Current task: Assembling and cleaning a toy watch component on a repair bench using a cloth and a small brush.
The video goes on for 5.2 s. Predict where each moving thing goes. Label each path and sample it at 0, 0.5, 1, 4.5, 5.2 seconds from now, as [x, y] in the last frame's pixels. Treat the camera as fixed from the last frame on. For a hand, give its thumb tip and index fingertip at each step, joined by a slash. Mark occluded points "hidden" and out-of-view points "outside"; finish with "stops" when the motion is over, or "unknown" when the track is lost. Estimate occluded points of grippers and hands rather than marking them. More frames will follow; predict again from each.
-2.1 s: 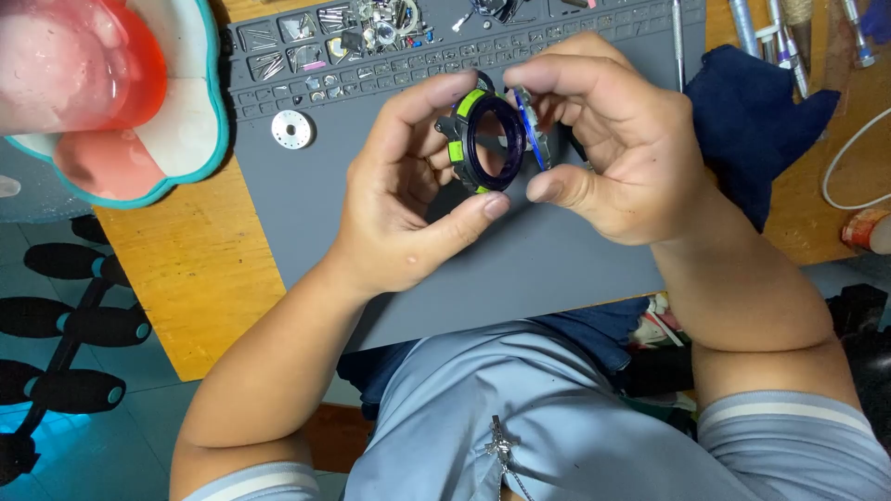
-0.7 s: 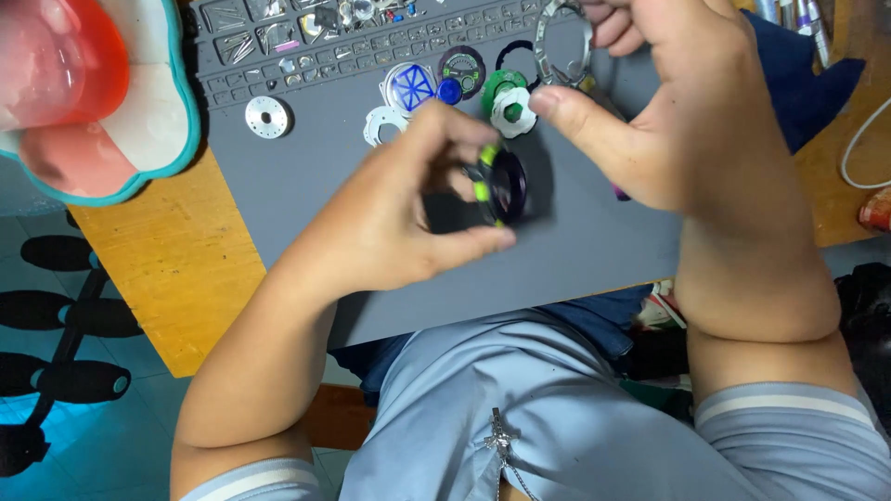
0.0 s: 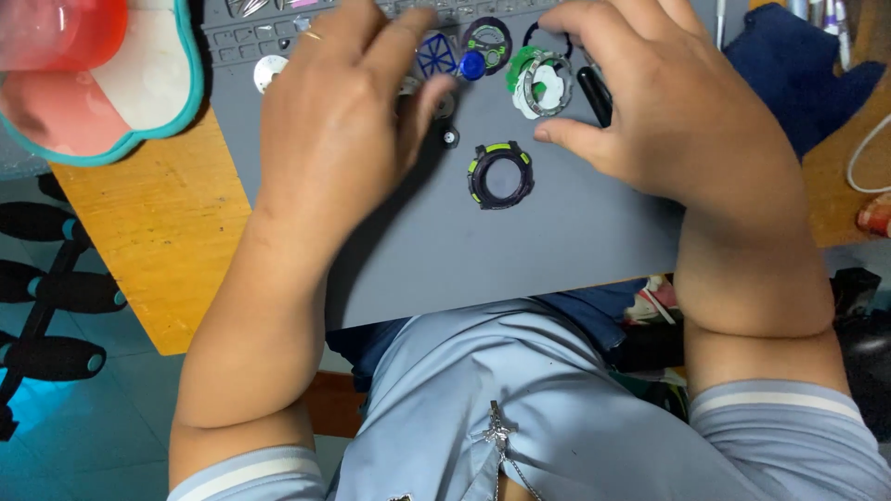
navy cleaning cloth: [796, 77] [831, 59] [645, 233] [582, 190] [587, 187]
blue patterned watch disc: [437, 56] [429, 67] [506, 203] hidden hidden
left hand: [449, 77]/[424, 16] [437, 83]/[432, 49] [494, 216]/[485, 196] outside outside
right hand: [546, 133]/[553, 24] [744, 105]/[756, 74] [656, 298]/[656, 245] [592, 95]/[556, 69] [587, 119]/[561, 76]

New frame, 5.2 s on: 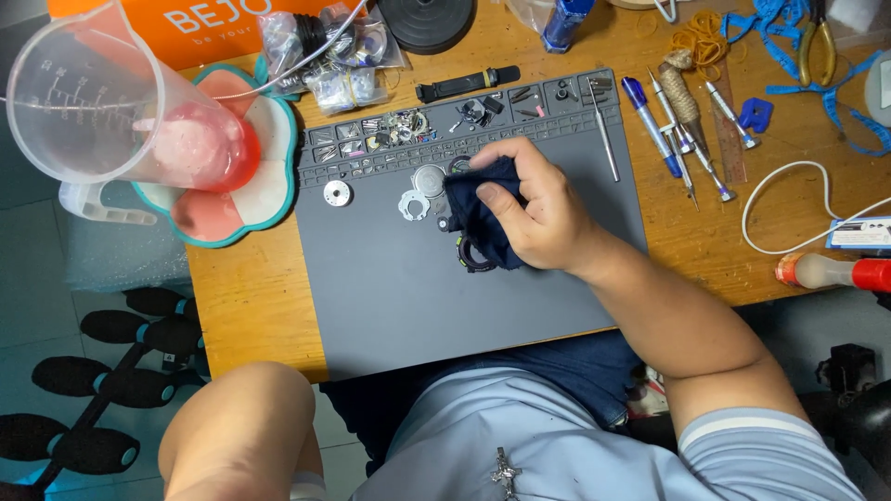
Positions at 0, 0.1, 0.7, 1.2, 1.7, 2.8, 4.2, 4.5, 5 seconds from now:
navy cleaning cloth: [487, 213] [485, 213] [483, 220] [465, 224] [462, 220] [463, 225] [476, 236] [472, 220] [482, 233]
right hand: [488, 185]/[472, 166] [490, 185]/[476, 167] [474, 184]/[467, 178] [473, 185]/[458, 176] [460, 193]/[453, 173] [467, 206]/[471, 187] [466, 191]/[481, 211] [468, 181]/[462, 193] [472, 194]/[487, 217]

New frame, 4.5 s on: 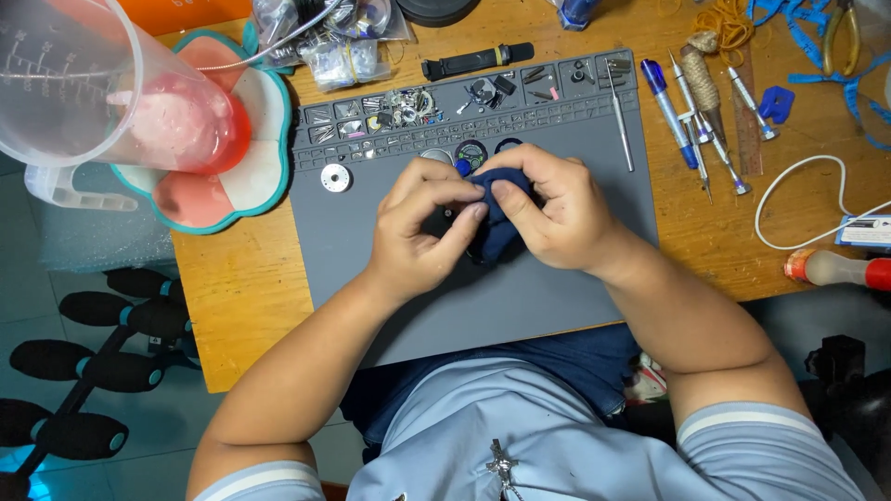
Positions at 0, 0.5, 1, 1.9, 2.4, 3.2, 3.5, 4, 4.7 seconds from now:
navy cleaning cloth: [497, 216] [507, 230] [504, 232] [485, 209] [487, 193] [494, 186] [477, 204] [506, 196] [499, 206]
left hand: [480, 204]/[481, 189] [451, 200]/[464, 190] [455, 195]/[472, 187] [470, 207]/[468, 195] [461, 186]/[457, 185] [465, 191]/[461, 190] [464, 203]/[455, 210] [472, 188]/[459, 184] [454, 186]/[456, 182]
right hand: [496, 174]/[488, 186] [498, 188]/[512, 212] [497, 190]/[514, 209] [494, 177]/[491, 197] [522, 161]/[516, 153] [531, 160]/[509, 148] [494, 183]/[479, 168] [516, 158]/[503, 162] [488, 179]/[490, 179]

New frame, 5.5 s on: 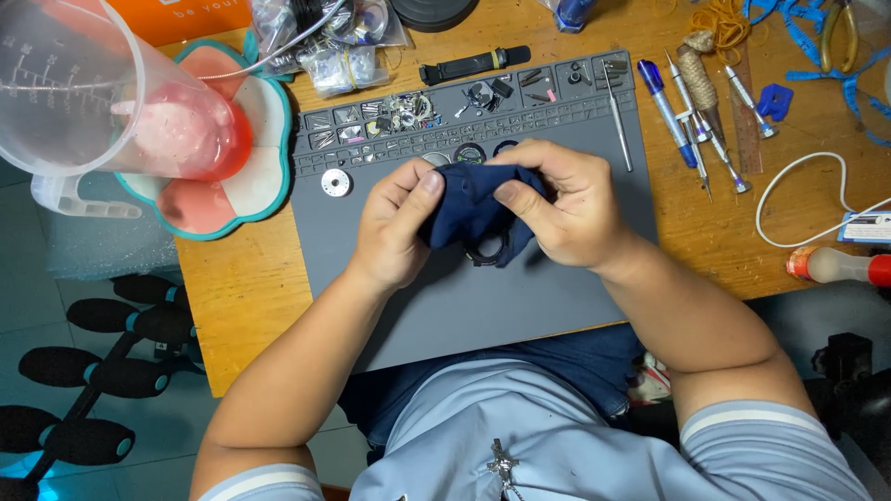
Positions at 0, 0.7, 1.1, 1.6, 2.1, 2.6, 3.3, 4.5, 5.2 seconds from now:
navy cleaning cloth: [477, 207] [477, 204] [480, 215] [476, 226] [486, 215] [472, 217] [464, 223] [522, 220] [561, 181]
left hand: [432, 174]/[442, 196] [456, 194]/[449, 194] [459, 199]/[458, 203] [467, 215]/[469, 214] [471, 216]/[452, 212] [476, 209]/[479, 169] [472, 216]/[444, 230] [453, 236]/[469, 208] [453, 208]/[464, 198]
right hand: [496, 175]/[488, 168] [489, 212]/[493, 173] [493, 198]/[483, 187] [491, 209]/[481, 205] [496, 198]/[514, 181] [484, 202]/[487, 204] [478, 215]/[478, 207] [508, 177]/[506, 182] [579, 134]/[559, 144]

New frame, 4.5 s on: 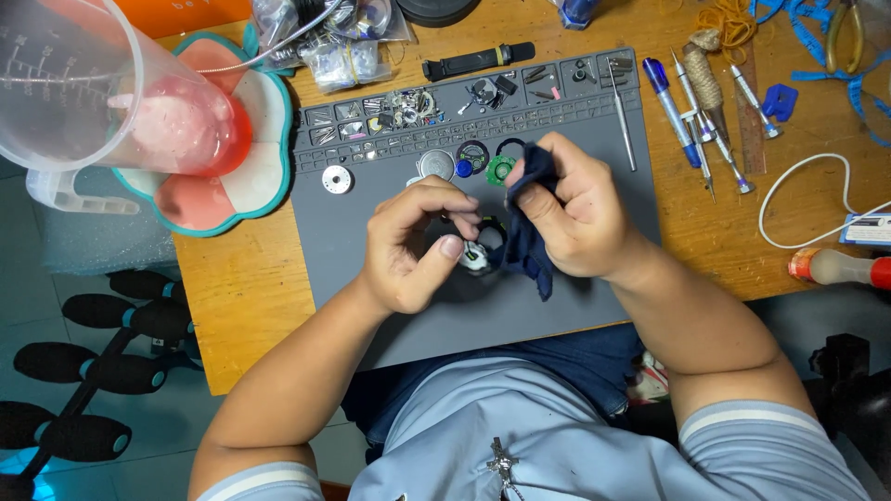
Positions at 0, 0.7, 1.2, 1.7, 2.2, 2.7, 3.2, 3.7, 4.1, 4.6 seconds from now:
navy cleaning cloth: [528, 220] [569, 181] [555, 173] [577, 201] [547, 221] [495, 207] [518, 210] [463, 220] [477, 208] [482, 208]
left hand: [459, 236]/[475, 207] [458, 207]/[469, 197] [486, 220]/[496, 191] [517, 254]/[525, 229] [488, 223]/[506, 196] [439, 202]/[469, 180] [475, 207]/[477, 216] [424, 162]/[461, 166] [466, 201]/[480, 178] [460, 203]/[454, 193]
right hand: [514, 176]/[512, 181] [589, 133]/[567, 143] [574, 141]/[570, 132] [599, 164]/[583, 170] [578, 162]/[562, 189] [508, 179]/[506, 158] [557, 170]/[551, 165] [514, 184]/[508, 186] [517, 173]/[511, 172] [536, 193]/[525, 178]

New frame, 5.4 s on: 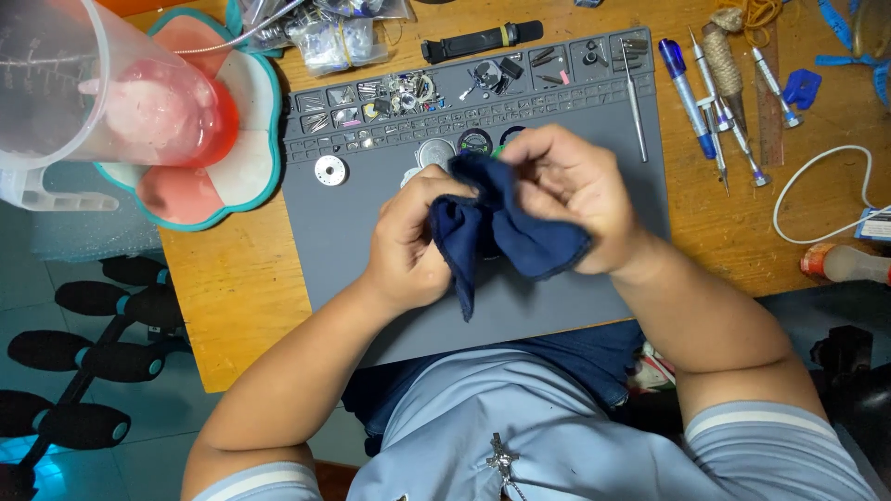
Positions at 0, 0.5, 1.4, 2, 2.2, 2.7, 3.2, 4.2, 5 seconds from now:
navy cleaning cloth: [498, 227] [473, 203] [458, 177] [457, 176] [455, 179] [464, 177] [468, 197] stops
left hand: [474, 212]/[475, 202] [458, 195]/[472, 181] [441, 188]/[458, 169] [452, 163]/[455, 162] [461, 163]/[466, 165] [465, 165]/[471, 154] [452, 184]/[464, 178] [445, 200]/[468, 185] [459, 190]/[463, 181]
right hand: [518, 182]/[503, 156] [500, 172]/[494, 171] [496, 162]/[480, 154] [492, 153]/[491, 154] [495, 162]/[489, 161] [494, 159]/[491, 152] [500, 176]/[498, 165] [494, 186]/[496, 172] [488, 180]/[493, 178]

